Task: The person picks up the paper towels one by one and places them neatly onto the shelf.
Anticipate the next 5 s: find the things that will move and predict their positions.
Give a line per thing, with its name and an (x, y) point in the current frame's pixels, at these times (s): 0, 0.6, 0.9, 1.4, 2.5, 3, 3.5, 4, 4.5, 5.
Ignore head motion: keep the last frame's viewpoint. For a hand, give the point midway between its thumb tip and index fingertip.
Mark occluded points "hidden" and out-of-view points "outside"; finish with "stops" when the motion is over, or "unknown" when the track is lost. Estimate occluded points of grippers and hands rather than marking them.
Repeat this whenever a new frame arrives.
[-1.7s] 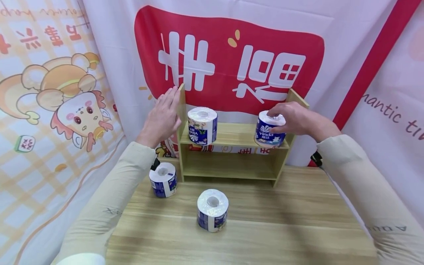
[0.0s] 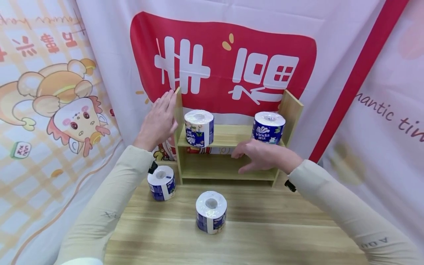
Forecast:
right hand: (232, 166) (223, 182) (219, 190) (213, 202) (210, 215) stops

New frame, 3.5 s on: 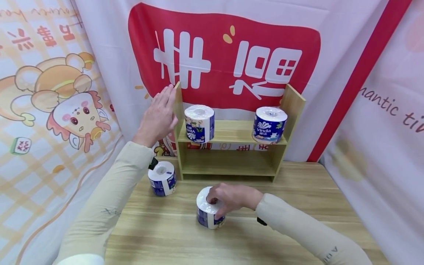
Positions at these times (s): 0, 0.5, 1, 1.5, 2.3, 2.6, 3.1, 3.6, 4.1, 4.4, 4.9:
blue-wrapped paper roll: (211, 208) (210, 207) (211, 207) (211, 207) (210, 205) (213, 203) (223, 198) (231, 192) (241, 188) (246, 183) (248, 175)
right hand: (211, 212) (210, 211) (211, 211) (211, 211) (209, 208) (212, 206) (222, 201) (230, 195) (240, 190) (245, 185) (248, 176)

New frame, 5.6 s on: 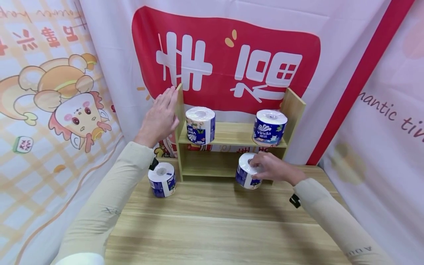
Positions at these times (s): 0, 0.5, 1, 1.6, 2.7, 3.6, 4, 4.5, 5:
right hand: (247, 171) (245, 168) (243, 165) (242, 164) (243, 161) (243, 160) (241, 160) (236, 162) (236, 154)

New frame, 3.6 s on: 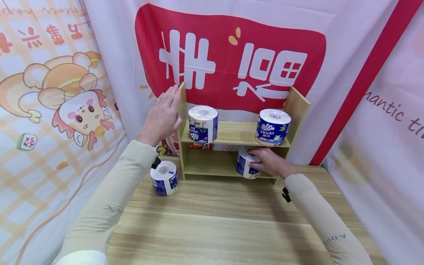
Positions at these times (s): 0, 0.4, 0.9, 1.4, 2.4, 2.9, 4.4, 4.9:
right hand: (245, 159) (243, 160) (238, 161) (238, 153) (270, 117) (286, 107) (291, 109) unknown

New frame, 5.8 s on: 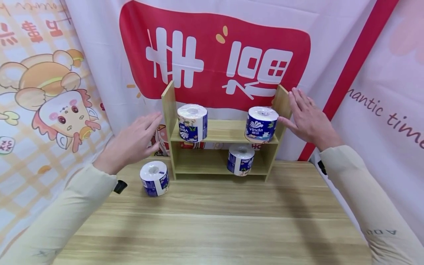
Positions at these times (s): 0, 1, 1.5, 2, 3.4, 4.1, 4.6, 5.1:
left hand: (158, 130) (154, 163) (154, 173) (154, 177) (157, 178) stops

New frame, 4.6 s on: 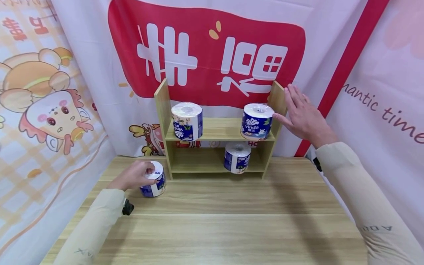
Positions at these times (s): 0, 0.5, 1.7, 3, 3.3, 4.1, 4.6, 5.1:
blue-wrapped paper roll: (152, 180) (154, 178) (168, 183) (191, 181) (194, 179) (201, 174) (205, 168) (207, 164)
left hand: (153, 178) (154, 177) (166, 184) (189, 181) (192, 179) (200, 174) (203, 168) (205, 164)

